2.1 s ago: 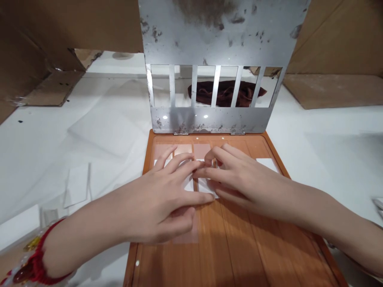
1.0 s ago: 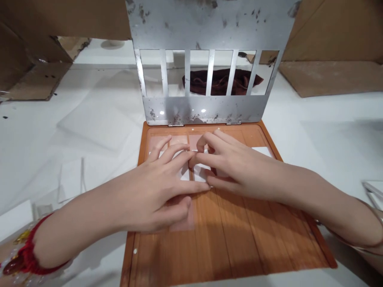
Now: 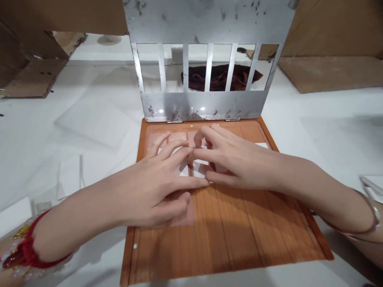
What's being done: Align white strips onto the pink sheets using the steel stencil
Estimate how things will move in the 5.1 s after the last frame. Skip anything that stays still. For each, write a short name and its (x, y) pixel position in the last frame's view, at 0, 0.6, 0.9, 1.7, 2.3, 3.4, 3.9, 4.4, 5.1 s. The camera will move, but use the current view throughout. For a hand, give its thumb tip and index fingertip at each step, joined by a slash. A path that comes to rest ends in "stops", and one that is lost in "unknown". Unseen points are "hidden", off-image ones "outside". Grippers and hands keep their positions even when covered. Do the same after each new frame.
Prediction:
left hand: (184, 193)/(205, 193) (181, 192)/(202, 193) (186, 192)/(211, 188) (196, 200)/(204, 186) (196, 199)/(202, 188) (187, 200)/(202, 191) (181, 202)/(208, 192) (181, 199)/(205, 189) (181, 182)/(201, 181)
right hand: (204, 167)/(189, 166) (201, 168)/(188, 166) (218, 158)/(215, 156) (200, 160)/(190, 158) (201, 161)/(191, 162) (204, 165)/(207, 152) (202, 162)/(206, 147) (201, 161)/(205, 150) (200, 157)/(204, 148)

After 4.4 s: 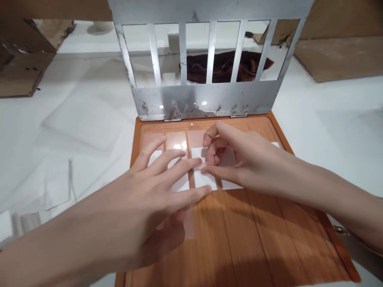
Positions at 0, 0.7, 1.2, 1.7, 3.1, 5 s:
left hand: (179, 211)/(207, 197) (179, 192)/(202, 189) (182, 196)/(200, 188) (189, 203)/(199, 200) (199, 216)/(203, 191) unknown
right hand: (202, 167)/(207, 154) (202, 162)/(205, 150) (202, 159)/(205, 147) (204, 156)/(204, 144) (207, 150)/(208, 147) (214, 171)/(205, 183)

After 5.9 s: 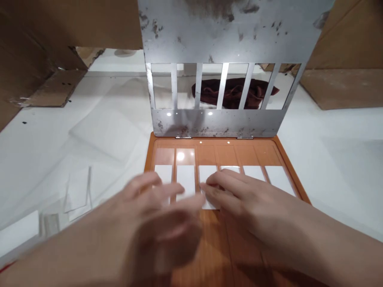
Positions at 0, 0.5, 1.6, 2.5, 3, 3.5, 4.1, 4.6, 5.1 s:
translucent pink sheet: (186, 187) (186, 195) (187, 184) (187, 182) (187, 183) (187, 183) (184, 180) (186, 183) (185, 188)
right hand: (221, 198)/(209, 206) (230, 200)/(209, 206) (182, 189)/(199, 190) (188, 182)/(195, 180) (186, 177)/(197, 185) (187, 176)/(198, 182) (200, 163)/(193, 162) (193, 171)/(188, 171) (191, 175)/(188, 180)

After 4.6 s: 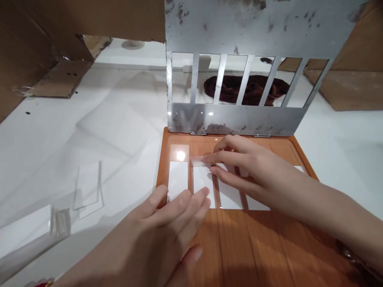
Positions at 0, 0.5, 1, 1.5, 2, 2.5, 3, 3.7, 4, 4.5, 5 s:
translucent pink sheet: (203, 180) (202, 185) (202, 186) (203, 186) (203, 185) (203, 185) (202, 184) (204, 183) (203, 185) (202, 187) (200, 196)
translucent pink sheet: (178, 183) (178, 183) (178, 183) (178, 183) (178, 183) (178, 183) (178, 183) (178, 183) (178, 183) (178, 183) (177, 198)
left hand: (192, 244)/(207, 210) (200, 247)/(204, 204) (201, 252)/(204, 202) (189, 245)/(206, 204) (183, 243)/(203, 210) (180, 248)/(199, 212) (191, 242)/(204, 217) (198, 226)/(206, 205) (200, 235)/(201, 206) (159, 243)/(196, 233) (155, 212)/(174, 204)
right hand: (213, 167)/(205, 168) (211, 171)/(207, 176) (213, 181)/(206, 184) (213, 181)/(206, 184) (217, 184)/(209, 187) (213, 182)/(201, 188) (236, 177)/(213, 179) (217, 186)/(212, 195) (215, 191)/(201, 193) (217, 198)/(201, 204) (218, 200)/(194, 201)

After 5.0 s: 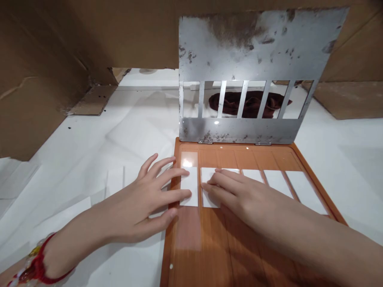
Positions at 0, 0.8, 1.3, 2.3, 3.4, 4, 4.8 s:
translucent pink sheet: (189, 197) (189, 183) (190, 183) (190, 182) (189, 180) (189, 185) (189, 187)
left hand: (171, 208)/(187, 202) (185, 209)/(191, 178) (189, 204)/(193, 169) (185, 206)/(189, 162) (182, 228)/(194, 201) (188, 226)/(196, 198) (189, 227)/(196, 197)
right hand: (226, 200)/(204, 200) (189, 193)/(201, 196) (186, 184)/(203, 190) (188, 181)/(199, 182) (200, 167)/(187, 165) (195, 172)/(190, 175) (193, 181)/(193, 187)

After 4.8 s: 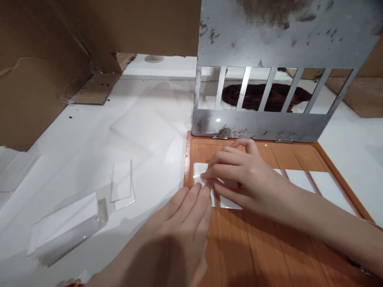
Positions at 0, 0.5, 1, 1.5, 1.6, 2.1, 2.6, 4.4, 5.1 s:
white strip: (331, 191) (331, 191) (331, 191) (331, 191) (331, 191) (331, 191) (331, 191) (333, 189) (308, 185)
left hand: (205, 229)/(210, 196) (205, 228)/(210, 194) (205, 231)/(211, 195) (204, 236)/(214, 204) (202, 235)/(212, 203) (200, 235)/(208, 202) (204, 236)/(208, 208) unknown
right hand: (209, 178)/(207, 185) (210, 178)/(207, 186) (209, 177)/(207, 185) (210, 177)/(209, 188) (212, 180)/(210, 191) (211, 181)/(207, 190) (213, 198)/(191, 207) (342, 215)/(334, 172) (312, 203)/(304, 172)

